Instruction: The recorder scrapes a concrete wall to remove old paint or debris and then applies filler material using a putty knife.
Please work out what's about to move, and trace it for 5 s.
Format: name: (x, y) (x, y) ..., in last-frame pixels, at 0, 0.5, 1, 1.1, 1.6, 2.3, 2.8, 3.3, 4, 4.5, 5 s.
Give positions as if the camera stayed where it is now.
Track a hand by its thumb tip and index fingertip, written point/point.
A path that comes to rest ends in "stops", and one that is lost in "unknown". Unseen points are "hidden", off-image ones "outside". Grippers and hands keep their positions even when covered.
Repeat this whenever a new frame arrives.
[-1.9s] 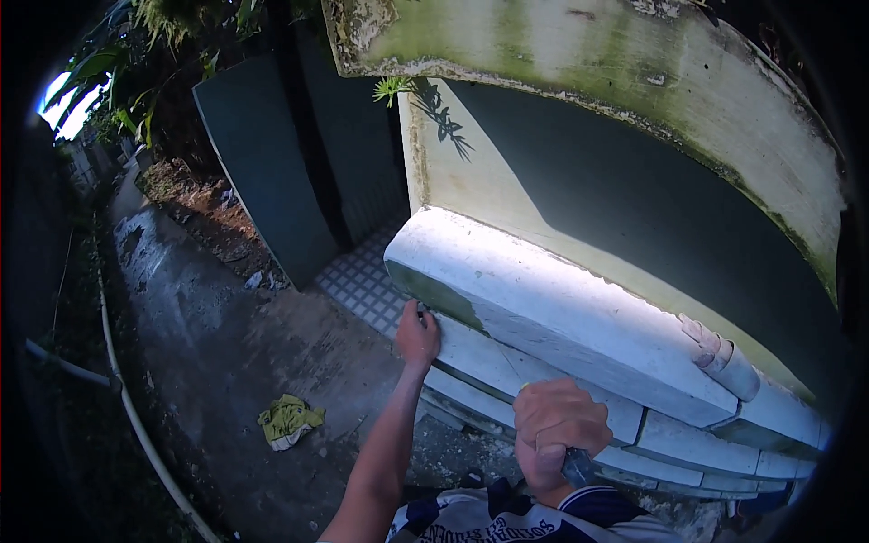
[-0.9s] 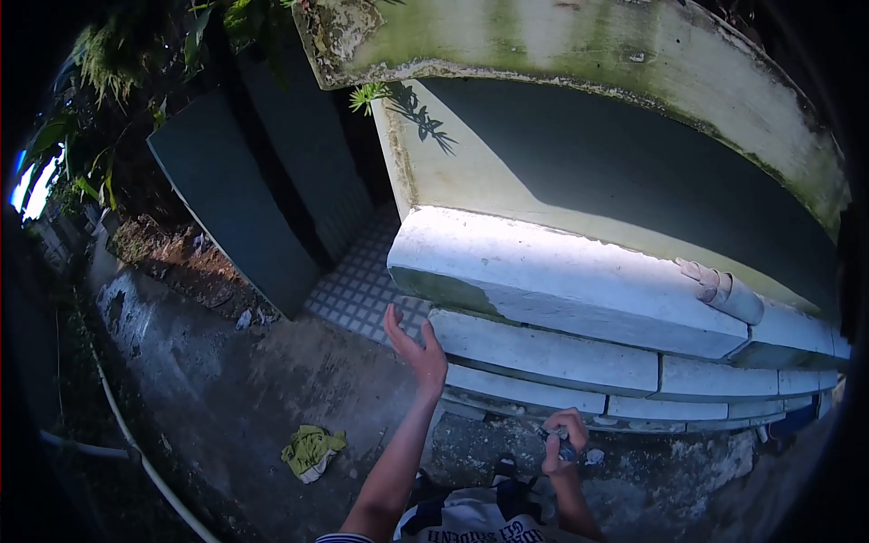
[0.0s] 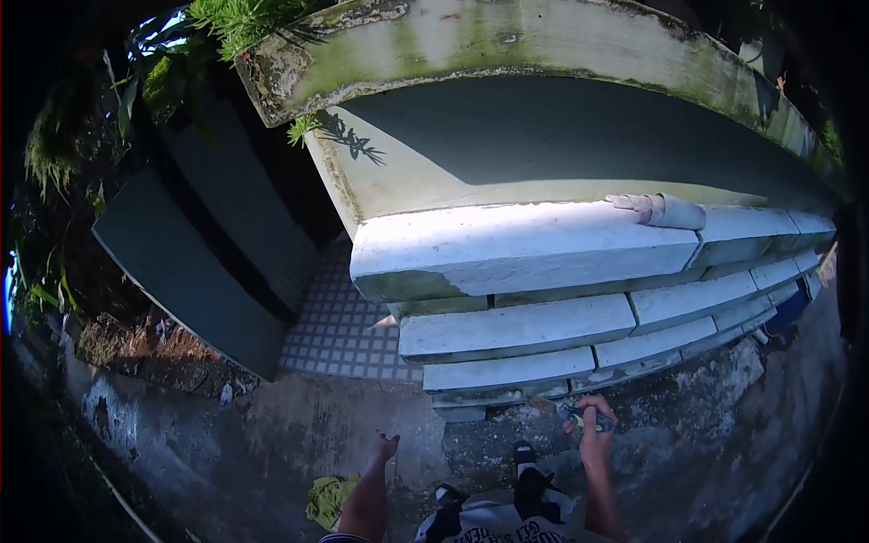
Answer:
putty knife with black and yellow handle: (573, 413) (562, 404) (568, 338) (567, 335) (547, 322) (578, 338) (567, 334) (563, 329) (564, 332) (556, 333) (553, 336)
left hand: (402, 435)/(391, 433) (366, 375)/(362, 366) (401, 217)/(414, 199) (407, 222)/(420, 208) (406, 220)/(416, 208) (401, 225)/(415, 214) stops
right hand: (587, 403)/(578, 407) (572, 402)/(576, 396) (555, 331)/(555, 343) (567, 323)/(561, 342) (558, 314)/(552, 334) (581, 332)/(568, 344) (573, 330)/(555, 340) (583, 331)/(564, 337) (573, 327)/(560, 339) (564, 330)/(555, 341) (559, 330)/(548, 341)

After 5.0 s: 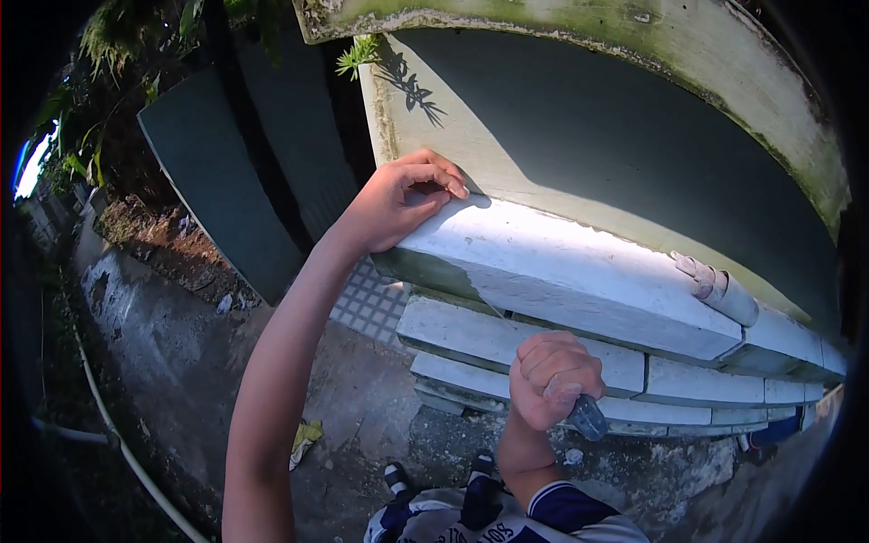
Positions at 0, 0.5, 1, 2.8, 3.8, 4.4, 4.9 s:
putty knife with black and yellow handle: (561, 388) (567, 398) (559, 385) (583, 394) (578, 393) (542, 394) (556, 400)
right hand: (569, 387)/(552, 389) (573, 389)/(551, 391) (584, 393)/(558, 393) (563, 375)/(554, 377) (567, 383)/(555, 388) (529, 404)/(529, 403) (534, 369)/(534, 384)

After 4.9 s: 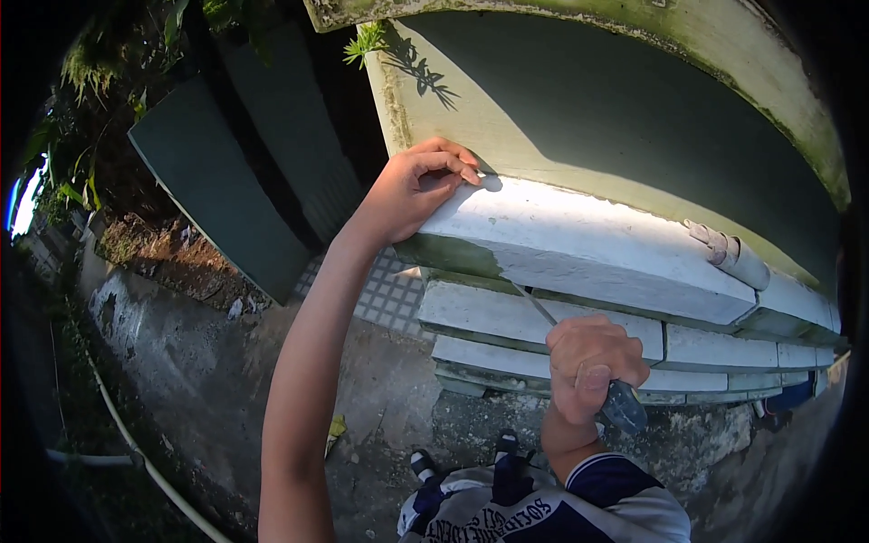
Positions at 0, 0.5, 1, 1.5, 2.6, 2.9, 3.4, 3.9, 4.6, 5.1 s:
putty knife with black and yellow handle: (595, 372) (604, 359) (589, 346) (582, 347) (590, 354) (594, 349) (609, 348) (588, 355) (590, 354) (602, 357)
right hand: (575, 343)/(571, 359) (583, 338)/(578, 359) (577, 331)/(571, 350) (563, 328)/(565, 351) (584, 335)/(574, 355) (581, 329)/(572, 344) (635, 341)/(607, 366) (611, 350)/(584, 368) (621, 356)/(587, 371) (620, 330)/(589, 354)

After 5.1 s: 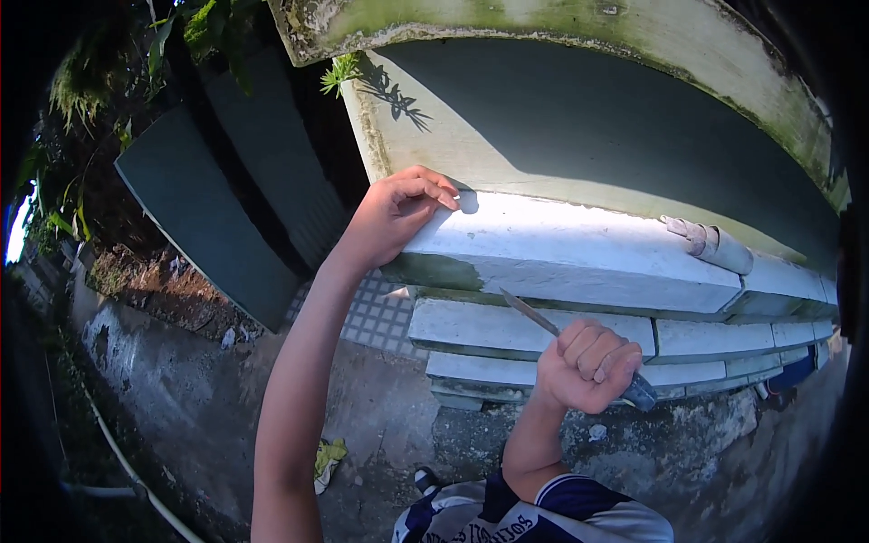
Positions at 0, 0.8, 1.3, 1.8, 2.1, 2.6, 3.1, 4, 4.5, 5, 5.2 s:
putty knife with black and yellow handle: (589, 356) (535, 424) (557, 457) (525, 461) (559, 409) (530, 303) (537, 326) (544, 300) (540, 287) (528, 298) (542, 313)
left hand: (435, 205)/(455, 206) (495, 310)/(528, 288) (422, 302)/(391, 263) (417, 250)/(428, 218) (388, 242)/(415, 239) (384, 240)/(416, 244) (389, 244)/(421, 249) (389, 245)/(422, 251) (387, 254)/(419, 251) stops
right hand: (604, 328)/(577, 355) (528, 409)/(526, 420) (566, 446)/(562, 449) (522, 451)/(528, 454) (537, 387)/(553, 381) (593, 280)/(648, 302) (601, 299)/(624, 351) (630, 283)/(654, 328) (589, 265)/(614, 296) (611, 258)/(645, 316) (633, 284)/(669, 332)

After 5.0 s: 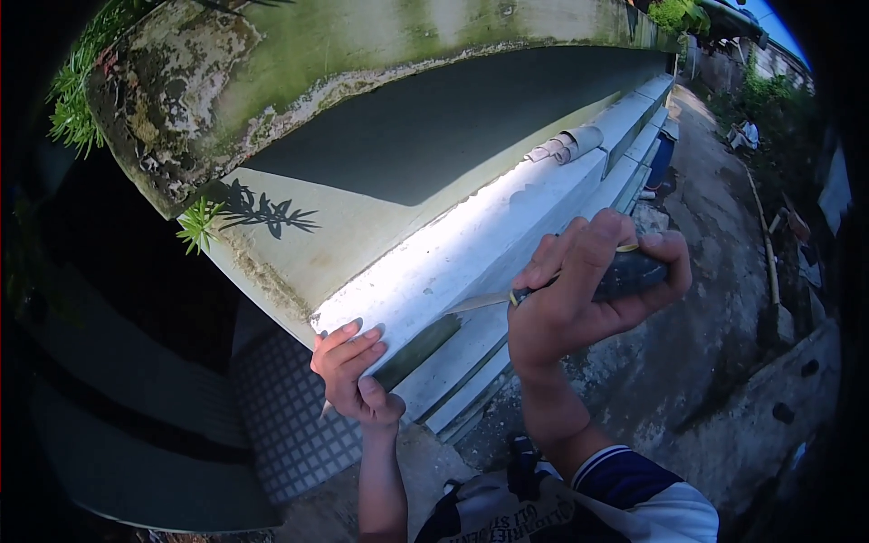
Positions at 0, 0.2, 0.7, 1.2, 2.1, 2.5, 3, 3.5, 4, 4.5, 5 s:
putty knife with black and yellow handle: (557, 286) (574, 286) (563, 288) (558, 292) (548, 306) (555, 296) (544, 294) (534, 282) (548, 286) (568, 310) (555, 309)
right hand: (596, 209)/(639, 223) (622, 212)/(658, 218) (617, 220)/(662, 229) (612, 224)/(649, 235) (578, 243)/(619, 252) (569, 227)/(611, 234) (540, 230)/(591, 236) (567, 229)/(611, 233) (573, 222)/(624, 242) (573, 229)/(622, 246) (564, 243)/(617, 252)

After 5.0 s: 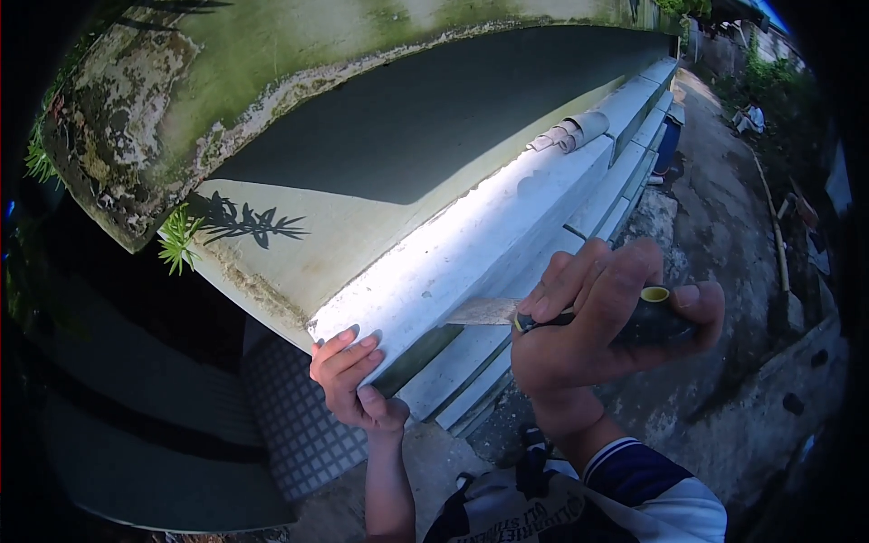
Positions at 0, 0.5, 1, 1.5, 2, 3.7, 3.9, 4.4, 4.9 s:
putty knife with black and yellow handle: (559, 319) (580, 318) (563, 325) (527, 291) (566, 319) (561, 316) (498, 296) (557, 319) (509, 283)
right hand: (569, 245)/(629, 256) (579, 250)/(630, 267) (567, 265)/(621, 269) (533, 244)/(583, 255) (586, 251)/(639, 259) (587, 243)/(651, 250) (503, 247)/(537, 266) (567, 247)/(616, 260) (500, 240)/(536, 239)

